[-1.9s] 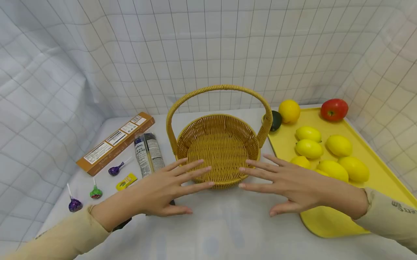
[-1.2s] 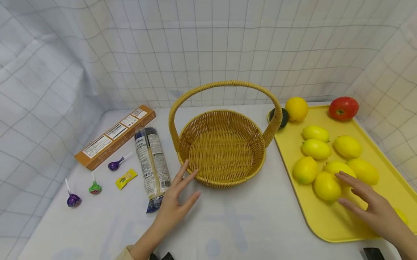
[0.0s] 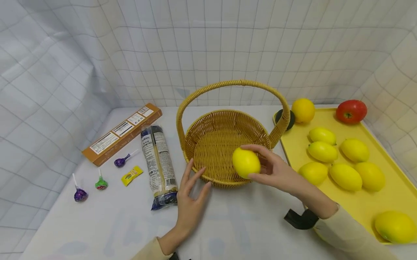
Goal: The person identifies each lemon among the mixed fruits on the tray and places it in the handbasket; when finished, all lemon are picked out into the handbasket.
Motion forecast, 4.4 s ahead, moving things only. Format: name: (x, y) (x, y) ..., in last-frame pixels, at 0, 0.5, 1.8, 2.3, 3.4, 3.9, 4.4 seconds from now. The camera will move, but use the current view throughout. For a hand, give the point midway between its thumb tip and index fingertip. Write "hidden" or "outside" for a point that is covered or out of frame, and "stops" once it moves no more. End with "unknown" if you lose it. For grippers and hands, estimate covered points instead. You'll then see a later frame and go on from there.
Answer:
yellow lemon: (246, 162) (211, 161) (200, 138) stops
yellow lemon: (313, 173) (313, 173) (313, 180) (273, 164) (198, 158) stops
right hand: (239, 162) (202, 159) (304, 177) (265, 163) (227, 151) unknown

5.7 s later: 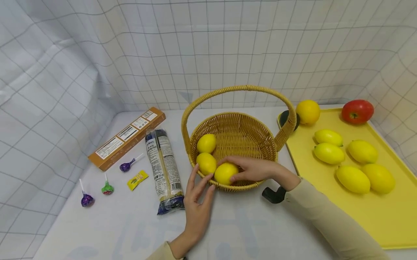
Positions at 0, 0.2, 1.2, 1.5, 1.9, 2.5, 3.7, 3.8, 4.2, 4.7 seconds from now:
yellow lemon: (226, 173) (225, 165) (241, 147) stops
yellow lemon: (353, 179) (353, 179) (347, 179) (337, 181) (260, 172) (223, 174) (225, 165) stops
yellow lemon: (329, 153) (329, 153) (329, 153) (329, 153) (329, 153) (329, 153) (321, 155) (318, 157) (311, 169) (231, 174)
right hand: (217, 171) (222, 158) (337, 171) (324, 173) (250, 169) (213, 172) (314, 152) (310, 154) (301, 164) (221, 169)

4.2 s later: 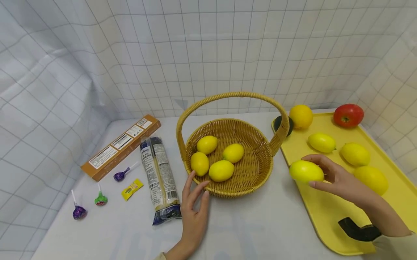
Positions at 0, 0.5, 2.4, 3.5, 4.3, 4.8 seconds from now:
yellow lemon: (306, 172) (227, 180) (208, 168) stops
yellow lemon: (371, 180) (371, 180) hidden (220, 180) (223, 173) (223, 173)
right hand: (297, 168) (217, 175) unknown

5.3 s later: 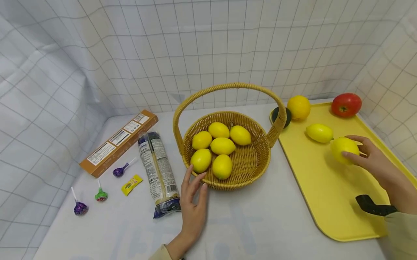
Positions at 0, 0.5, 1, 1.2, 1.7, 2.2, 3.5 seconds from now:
yellow lemon: (345, 150) (235, 156) (214, 161) (222, 162) (224, 166) stops
yellow lemon: (319, 133) (319, 133) (319, 133) (319, 133) (319, 133) (319, 133) (239, 171)
right hand: (333, 144) (227, 150) (205, 155) (211, 158) (220, 156) (313, 119) (227, 166)

